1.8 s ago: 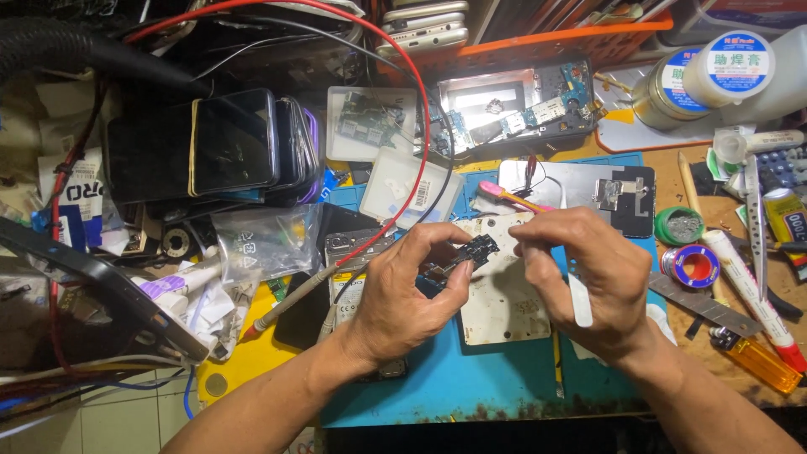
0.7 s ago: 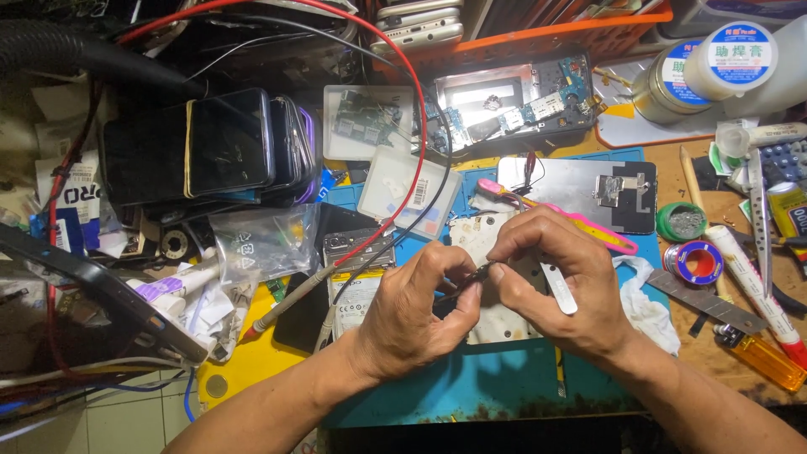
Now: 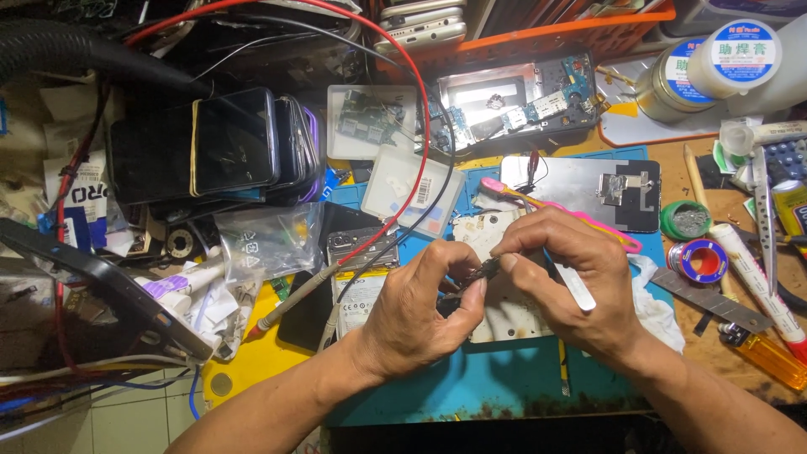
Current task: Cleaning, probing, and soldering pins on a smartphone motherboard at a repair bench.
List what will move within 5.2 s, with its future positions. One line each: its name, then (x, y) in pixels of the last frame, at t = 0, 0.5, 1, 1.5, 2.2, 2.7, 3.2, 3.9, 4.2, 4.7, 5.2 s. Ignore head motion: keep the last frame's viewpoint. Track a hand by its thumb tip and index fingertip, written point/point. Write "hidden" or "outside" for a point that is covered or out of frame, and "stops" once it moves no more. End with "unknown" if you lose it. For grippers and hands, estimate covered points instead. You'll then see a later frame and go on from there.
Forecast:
blue smartphone motherboard: (467, 279) (464, 277) (480, 265) (480, 262) (474, 257) (473, 259) (473, 258) (485, 257) (485, 257) (482, 258) (480, 265)
metal tweezers: (571, 282) (575, 291) (653, 281) (620, 323) (611, 306) stops
pink and yellow toothbrush: (561, 214) (561, 214) (561, 214) (561, 214) (572, 221) (569, 241) (566, 250) (596, 228) (569, 244) (578, 237) (607, 202)
left hand: (479, 288)/(470, 268) (478, 287)/(469, 262) (480, 275)/(487, 239) (489, 284)/(488, 232) (485, 278)/(482, 227) (487, 277)/(484, 229) (486, 277)/(482, 230) (484, 280)/(489, 243) (485, 280)/(490, 244) (486, 281)/(486, 239) (494, 289)/(486, 236)
right hand: (508, 257)/(501, 261) (501, 255)/(505, 256) (613, 273)/(615, 243) (601, 284)/(599, 252) (570, 230)/(547, 200) (545, 251)/(566, 243) (534, 252)/(570, 253) (574, 233)/(595, 231) (540, 248)/(562, 244) (552, 245)/(576, 239) (581, 200)/(604, 201)

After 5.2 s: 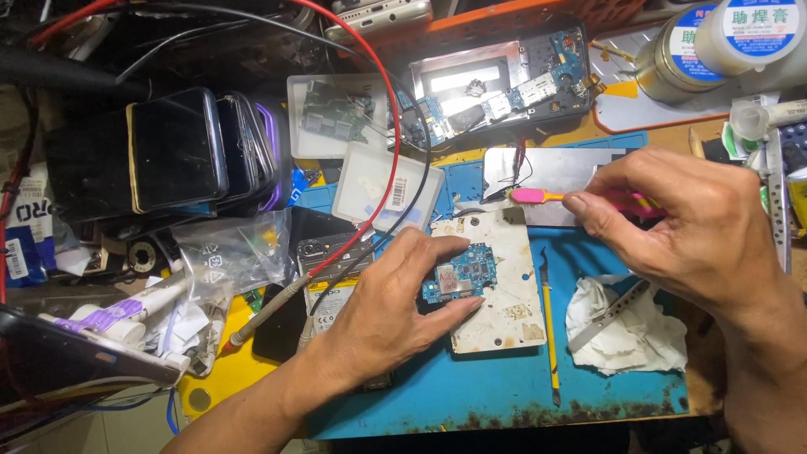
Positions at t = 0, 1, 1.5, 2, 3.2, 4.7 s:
pink and yellow toothbrush: (599, 202) (578, 230) (584, 209) (573, 216) (576, 226) outside
right hand: (570, 198)/(596, 199) (544, 236)/(596, 238) (560, 210)/(595, 210) (544, 225)/(578, 219) (545, 231)/(578, 230) outside

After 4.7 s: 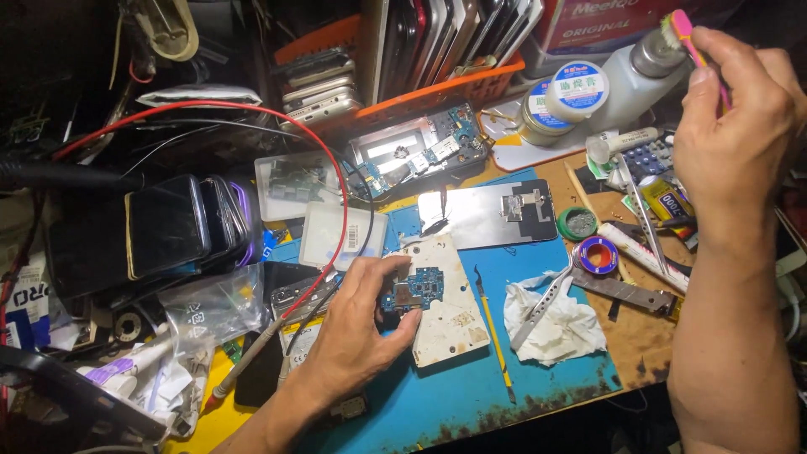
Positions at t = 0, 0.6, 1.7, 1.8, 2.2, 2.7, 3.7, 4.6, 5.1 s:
blue smartphone motherboard: (411, 291) (415, 295) (414, 296) (414, 299) (405, 293) (406, 291) (405, 294) (411, 291) (401, 278)
pink and yellow toothbrush: (707, 69) (711, 73) (456, 265) (457, 264) (422, 257) (423, 278) (435, 255) (500, 214) (512, 234)
left hand: (418, 312)/(406, 261) (423, 316)/(415, 274) (425, 318)/(416, 281) (424, 317)/(413, 281) (414, 311)/(401, 275) (416, 314)/(400, 279) (416, 316)/(402, 279) (417, 315)/(403, 278) (406, 307)/(394, 267)
right hand: (708, 75)/(700, 30) (706, 76)/(697, 35) (455, 267)/(440, 260) (463, 264)/(445, 254) (443, 267)/(437, 251) (441, 297)/(444, 289) (447, 275)/(449, 258) (485, 218)/(492, 207) (537, 348)/(509, 303)

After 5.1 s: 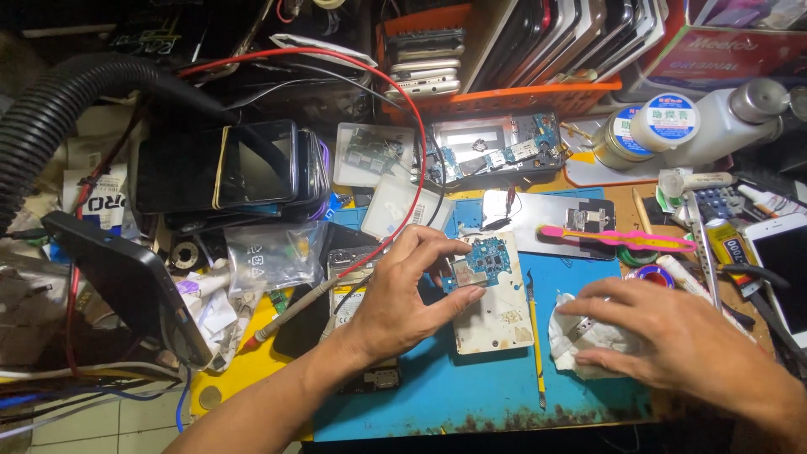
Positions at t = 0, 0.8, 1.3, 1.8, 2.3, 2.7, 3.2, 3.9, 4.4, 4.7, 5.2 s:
blue smartphone motherboard: (477, 265) (436, 282) (448, 289) (433, 282) (462, 282) (486, 282) (475, 266) (471, 259) (484, 284) stops
crumpled white tissue: (593, 338) (485, 266) (483, 282) (471, 279) (497, 273) (530, 254) (684, 314) (689, 305) stops
multimeter probe with red lead: (286, 315) (286, 315) (286, 315) (286, 315) (286, 315) (286, 315) (286, 315) (286, 315) (286, 315) (286, 315) (323, 294)
multimeter probe with black lead: (328, 329) (328, 329) (328, 329) (328, 329) (328, 329) (328, 329) (328, 329) (328, 329) (328, 329) (338, 334) (360, 343)
left hand: (478, 293)/(470, 252) (472, 293)/(462, 252) (468, 290)/(481, 267) (455, 282)/(465, 263) (463, 269)/(471, 246) (473, 297)/(477, 263) (464, 276)/(470, 249) (458, 264)/(456, 245) (472, 285)/(476, 253) (442, 271)/(434, 222) (343, 302)/(330, 286)
right hand: (580, 364)/(559, 314) (472, 279)/(472, 230) (484, 280)/(483, 280) (484, 281)/(486, 286) (495, 266)/(477, 258) (544, 239)/(537, 223) (565, 336)/(550, 297) (513, 226)/(490, 211) (514, 227)/(511, 206) (485, 316)/(472, 258) (499, 311)/(480, 269)

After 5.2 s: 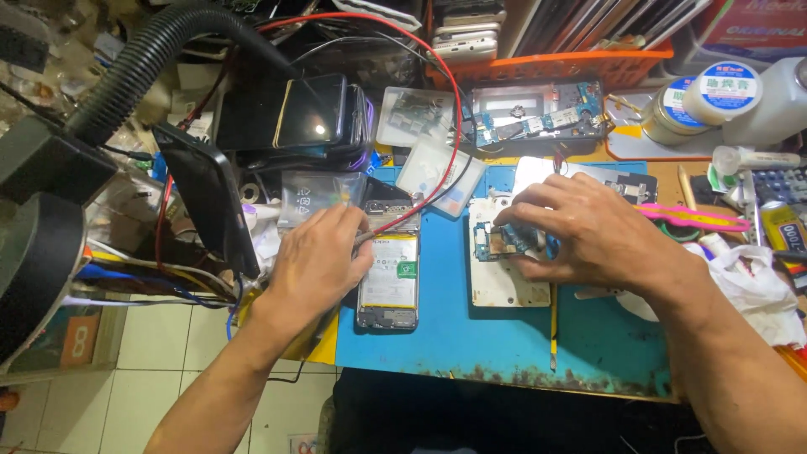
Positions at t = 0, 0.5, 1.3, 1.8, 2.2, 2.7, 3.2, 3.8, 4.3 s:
blue smartphone motherboard: (508, 241) (508, 246) (508, 246) (515, 239) (516, 237) (516, 241) (517, 236) (527, 255) (521, 255)
multimeter probe with red lead: (357, 241) (409, 226) (471, 180) (462, 224) (467, 230) (473, 227) (462, 211) stops
multimeter probe with black lead: (379, 264) (397, 267) (637, 192) (610, 247) (628, 253) (642, 233) (546, 225) (550, 215) (544, 216)
left hand: (372, 247)/(363, 231) (431, 221)/(430, 208) (486, 189)/(491, 195) (481, 222)/(498, 214) (486, 226)/(500, 222) (493, 233)/(494, 231) (483, 220)/(484, 221) (479, 215)/(478, 212) (478, 214)/(479, 212)
right hand: (517, 270)/(502, 228) (487, 267)/(474, 210) (567, 219)/(591, 183) (538, 258)/(570, 226) (550, 238)/(581, 257) (572, 246)/(587, 237) (515, 250)/(563, 251) (520, 263)/(581, 236) (529, 279)/(547, 213)

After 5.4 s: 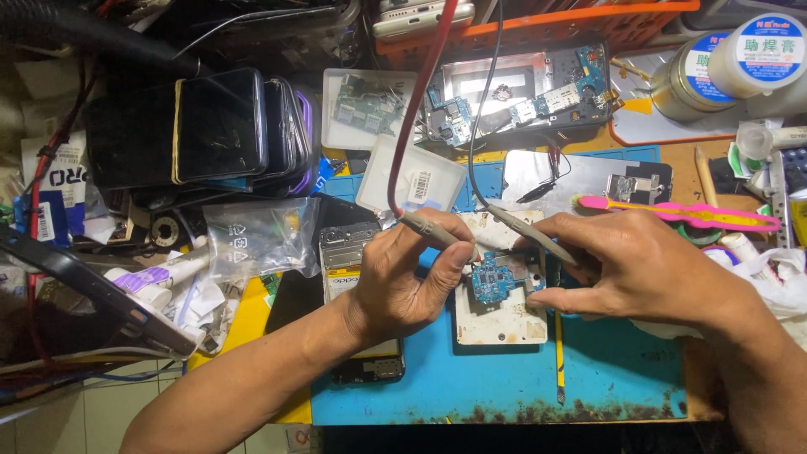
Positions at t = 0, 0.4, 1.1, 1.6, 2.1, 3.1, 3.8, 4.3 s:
multimeter probe with red lead: (435, 232) (423, 228) (436, 234) (449, 244) (472, 252) (476, 247) (476, 248) (472, 254)
multimeter probe with black lead: (530, 232) (526, 232) (659, 275) (661, 277) (659, 281) (673, 264) (654, 277) (639, 264)
left hand: (462, 250)/(462, 242) (454, 245)/(455, 232) (464, 247)/(459, 234) (475, 251)/(467, 237) (493, 256)/(477, 241) stops
right hand: (536, 308)/(525, 235) (525, 311)/(527, 236) (547, 282)/(581, 265) (567, 273)/(594, 261) (541, 272)/(578, 248) (568, 257)/(611, 244) (541, 277)/(573, 263) (539, 271)/(569, 257)

